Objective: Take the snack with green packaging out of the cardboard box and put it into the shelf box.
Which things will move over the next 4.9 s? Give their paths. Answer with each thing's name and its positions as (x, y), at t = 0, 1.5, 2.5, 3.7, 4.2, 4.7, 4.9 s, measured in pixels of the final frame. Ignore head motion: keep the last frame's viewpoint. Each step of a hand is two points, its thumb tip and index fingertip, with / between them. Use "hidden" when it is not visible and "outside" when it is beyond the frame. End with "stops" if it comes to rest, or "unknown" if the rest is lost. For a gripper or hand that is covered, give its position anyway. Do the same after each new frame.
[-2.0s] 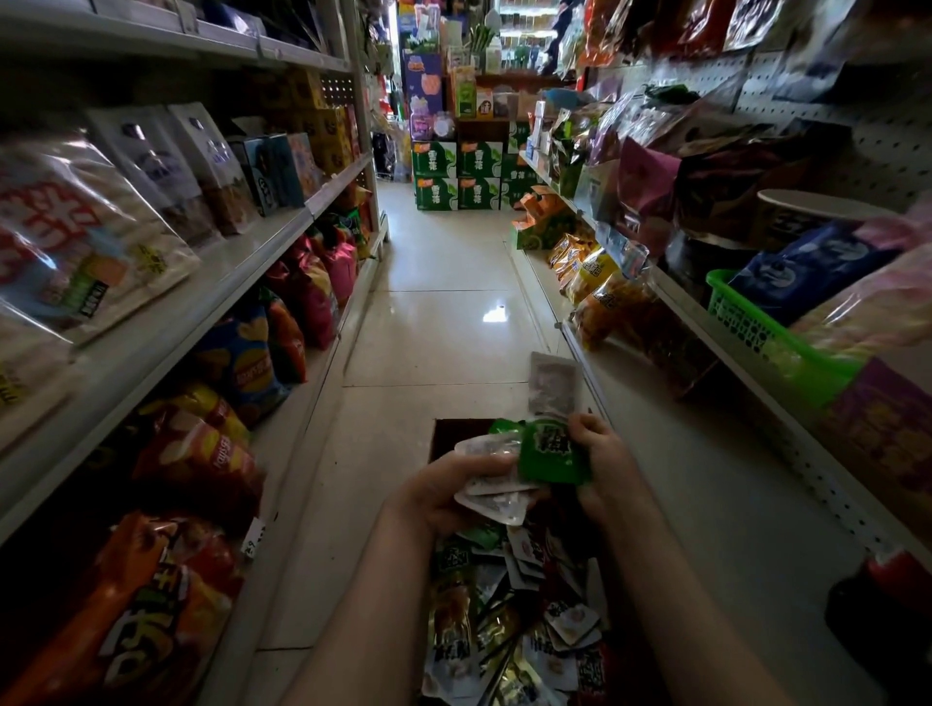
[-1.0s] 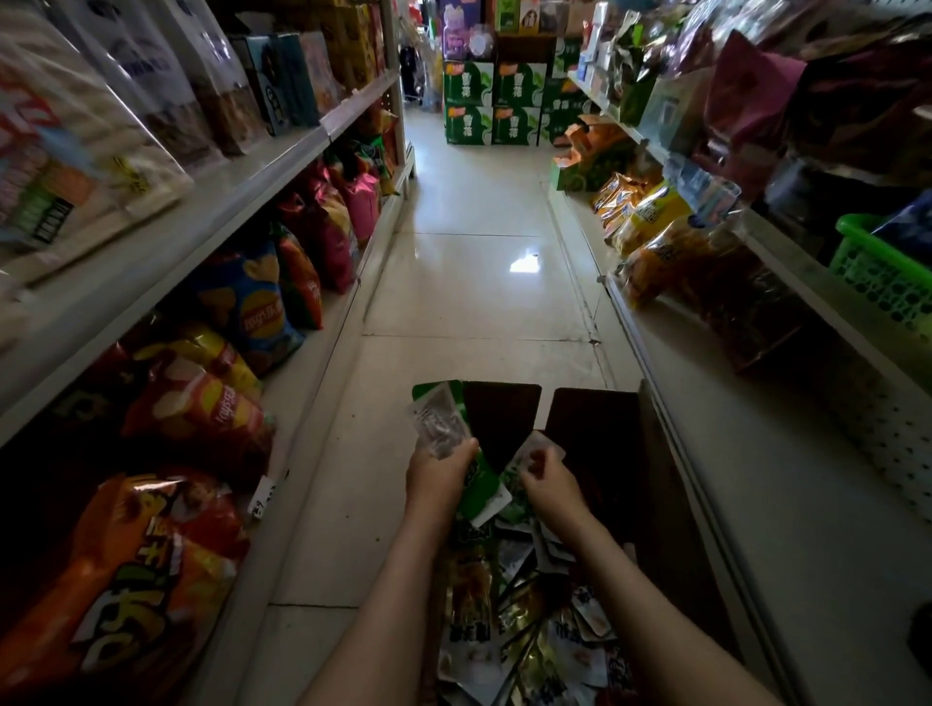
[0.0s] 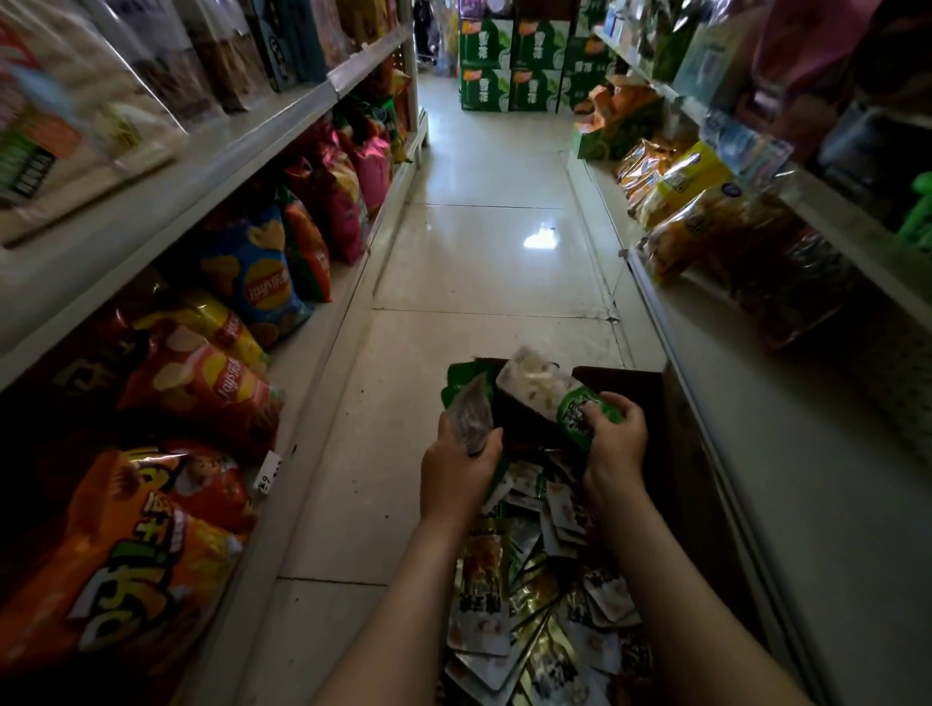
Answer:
bunch of green snack packets: (475, 419) (467, 425) (494, 425) (473, 431) (512, 320) hidden hidden
green snack packet: (556, 395) (486, 414) hidden hidden hidden hidden hidden
green snack packet: hidden (560, 439) (518, 436) (501, 436) hidden hidden hidden
green snack packet: hidden hidden hidden (572, 441) (595, 321) hidden hidden
left hand: (497, 429)/(470, 411) (494, 429)/(474, 413) (523, 444)/(486, 414) (488, 428)/(461, 414) (565, 301)/(545, 317) unknown
right hand: (585, 404)/(600, 393) (574, 421)/(565, 397) (524, 421)/(517, 433) (542, 454)/(565, 457) (568, 352)/(622, 327) unknown

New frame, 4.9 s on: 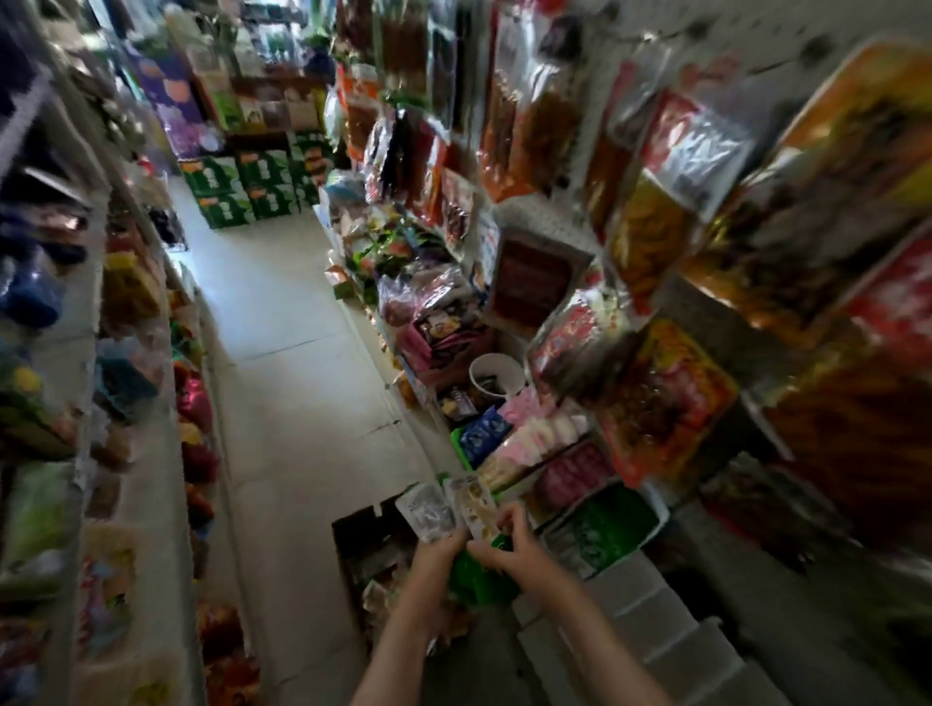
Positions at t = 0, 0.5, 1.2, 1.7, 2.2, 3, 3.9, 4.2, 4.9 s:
bunch of green snack packets: (451, 539) (553, 508) (538, 467) (501, 498) (500, 520) (509, 527) (509, 542) (515, 540) (523, 522)
green snack packet: hidden hidden hidden hidden hidden hidden (525, 541) (530, 538) (554, 511)
green snack packet: hidden hidden (562, 480) (514, 506) (513, 525) (527, 525) (591, 556) (582, 546) hidden
green snack packet: (482, 521) (595, 514) (633, 571) (595, 553) (571, 543) (570, 529) (570, 529) (570, 529) hidden
left hand: (476, 530)/(482, 527) (585, 505)/(568, 496) (561, 469)/(550, 467) (513, 498)/(512, 491) (512, 520)/(508, 512) (526, 521)/(528, 529) (527, 542)/(522, 549) (532, 539)/(528, 544) (541, 522)/(544, 522)
right hand: (465, 540)/(493, 524) (594, 543)/(602, 518) (639, 564)/(662, 558) (601, 544)/(614, 537) (578, 535)/(587, 525) (545, 561)/(522, 515) (609, 549)/(598, 541) (566, 550)/(580, 510) (549, 541)/(555, 528)

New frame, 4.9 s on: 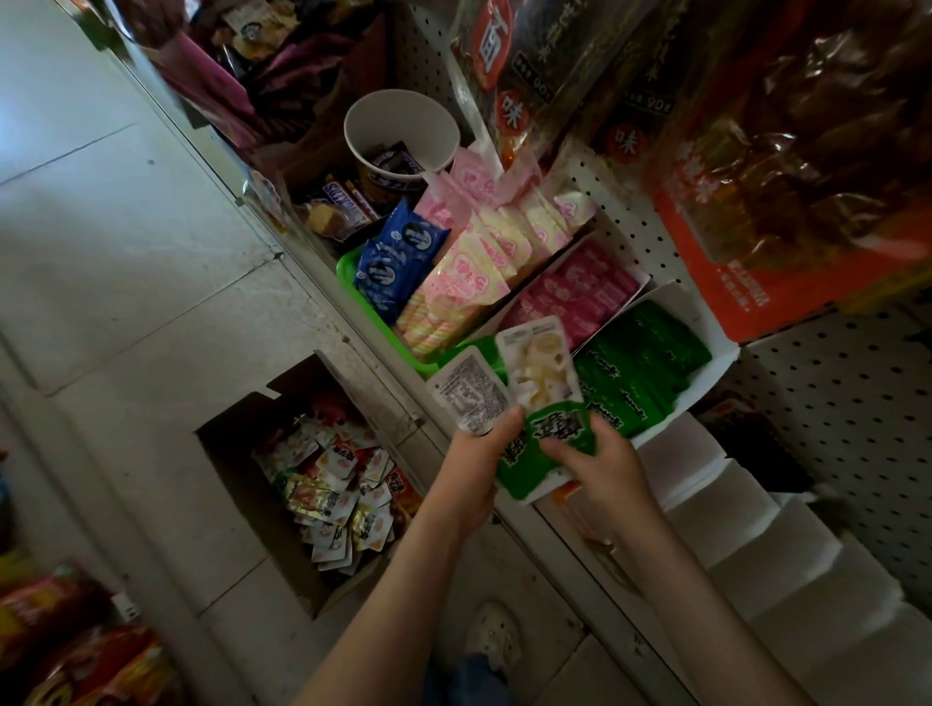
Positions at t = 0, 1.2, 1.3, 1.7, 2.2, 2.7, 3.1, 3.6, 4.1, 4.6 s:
bunch of green snack packets: (488, 415) (490, 432) (495, 426) (512, 419) (515, 440) (492, 432) (505, 440) (509, 431) (535, 448) (497, 441)
green snack packet: (548, 390) (567, 401) (567, 401) (567, 401) (567, 401) hidden hidden hidden hidden hidden
green snack packet: hidden hidden hidden (538, 454) (547, 445) (623, 412) (597, 436) (587, 433) hidden hidden
green snack packet: hidden hidden hidden hidden hidden (485, 415) (501, 422) (509, 416) (569, 416) (562, 415)
left hand: (523, 412)/(524, 402) (521, 442)/(509, 418) (525, 433)/(522, 412) (510, 398)/(539, 407) (529, 417)/(534, 416) (507, 425)/(506, 418) (513, 432)/(518, 421) (521, 440)/(521, 422) (552, 454)/(549, 425) (497, 423)/(497, 424)
right hand: (539, 438)/(546, 411) (542, 445)/(538, 360) (508, 499)/(498, 409) (521, 473)/(518, 407) (538, 468)/(528, 416) (656, 405)/(659, 396) (594, 425)/(609, 410) (583, 418)/(596, 370) (558, 404)/(595, 365) (557, 411)/(571, 376)

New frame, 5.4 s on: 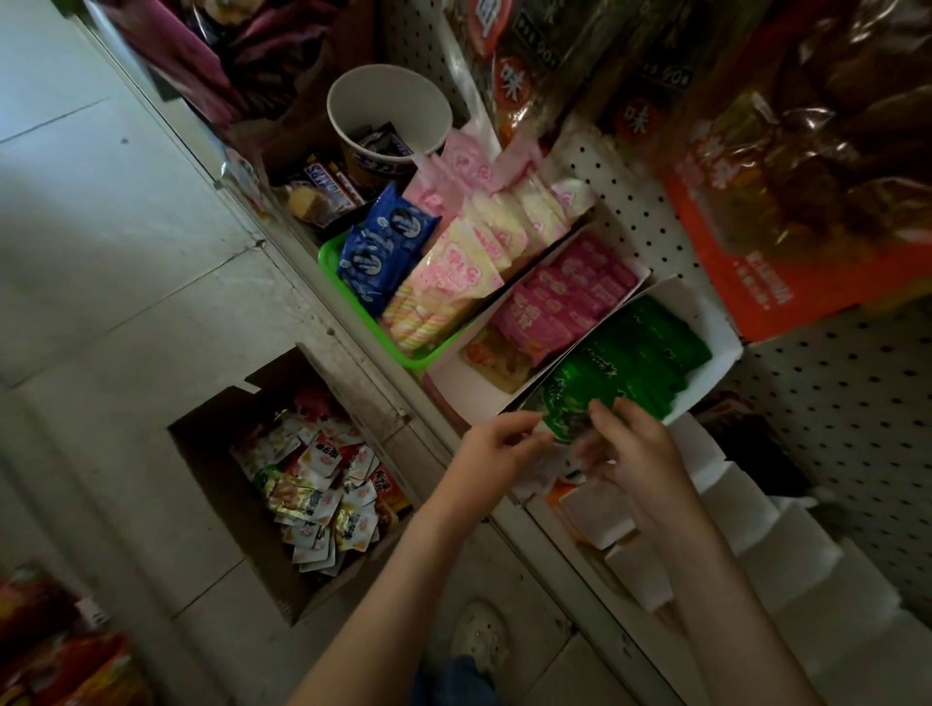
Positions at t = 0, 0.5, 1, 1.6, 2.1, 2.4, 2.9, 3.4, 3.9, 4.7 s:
bunch of green snack packets: (561, 434) (606, 435) (579, 445) hidden hidden hidden hidden hidden hidden hidden
bunch of green snack packets: hidden hidden hidden hidden hidden hidden hidden hidden (282, 442) (191, 480)
left hand: (547, 433)/(567, 422) (545, 464)/(592, 433) (535, 454)/(553, 428) (371, 482)/(374, 462) (259, 488)/(252, 464) (275, 471)/(254, 458) (287, 455)/(252, 452) (274, 463)/(280, 467) (246, 434)/(267, 434) (185, 461)/(158, 473)
right hand: (584, 401)/(575, 411) (606, 445)/(604, 393) (585, 457)/(614, 433) (395, 513)/(393, 457) (295, 471)/(287, 446) (300, 441)/(300, 417) (316, 437)/(325, 429) (307, 448)/(325, 445) (291, 426)/(284, 428) (259, 460)/(249, 431)

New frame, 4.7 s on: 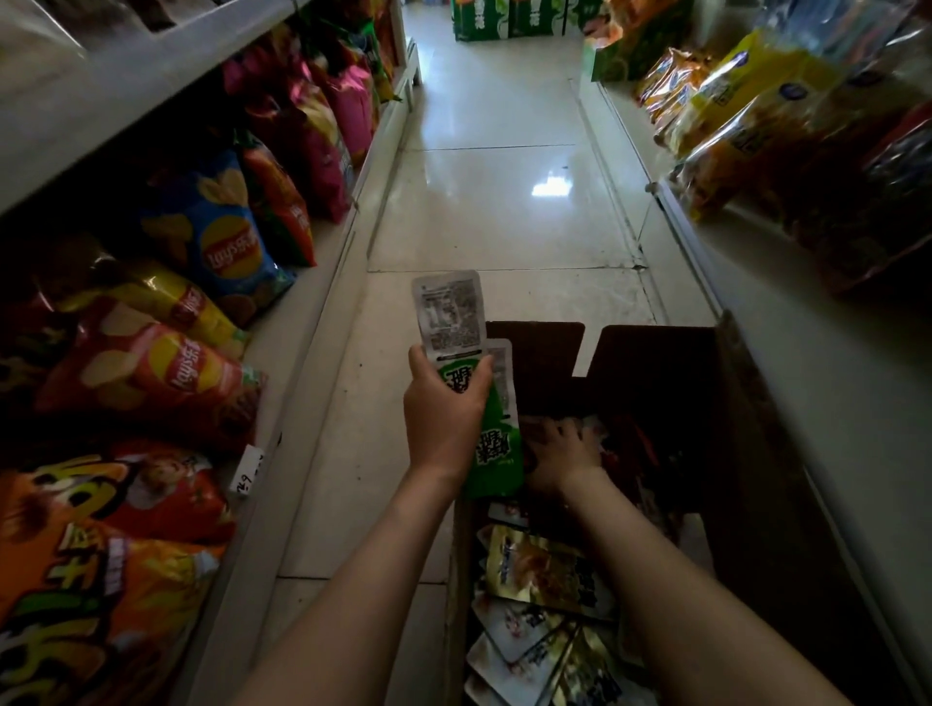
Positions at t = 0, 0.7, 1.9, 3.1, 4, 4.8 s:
bunch of green snack packets: (472, 387) (481, 388) (556, 436) outside hidden hidden
left hand: (488, 355)/(452, 345) (499, 358)/(461, 348) (558, 393)/(507, 400) unknown
right hand: (512, 463)/(522, 422) (501, 489)/(494, 459) (732, 407)/(765, 396) unknown

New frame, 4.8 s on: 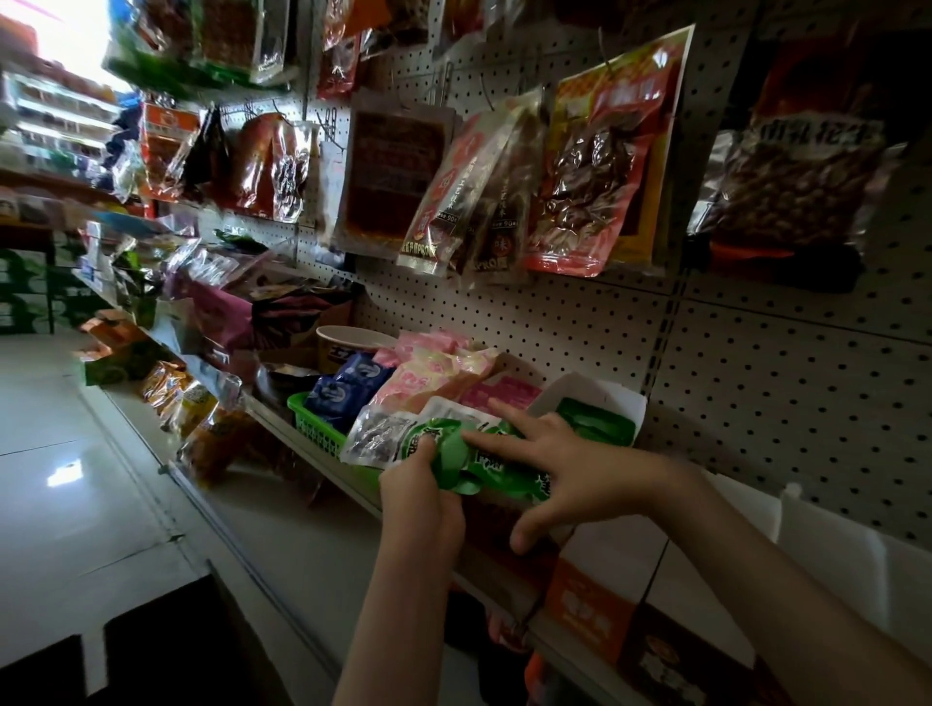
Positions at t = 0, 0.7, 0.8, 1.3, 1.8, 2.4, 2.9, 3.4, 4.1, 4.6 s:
bunch of green snack packets: (430, 448) (396, 450) (399, 450) (456, 482) (479, 485) (448, 477) (459, 459) (533, 428) (530, 465) (527, 462)
green snack packet: (488, 448) (525, 446) (514, 444) hidden hidden (511, 460) hidden hidden hidden hidden
green snack packet: hidden hidden hidden (435, 412) (486, 418) (556, 467) (559, 477) (562, 487) hidden hidden
left hand: (440, 437)/(450, 432) (412, 440)/(389, 439) (419, 439)/(400, 443) (475, 449)/(451, 421) (466, 412)/(499, 418) (455, 468)/(431, 446) (461, 447)/(421, 425) (449, 462)/(461, 460) (528, 484)/(526, 461) (529, 474)/(529, 486)
right hand: (505, 531)/(458, 428) (515, 406)/(527, 417) (502, 412)/(517, 428) (493, 477)/(415, 415) (501, 421)/(456, 384) (553, 477)/(547, 466) (504, 533)/(450, 416) (534, 410)/(548, 417) (527, 495)/(506, 431) (528, 493)/(510, 415)

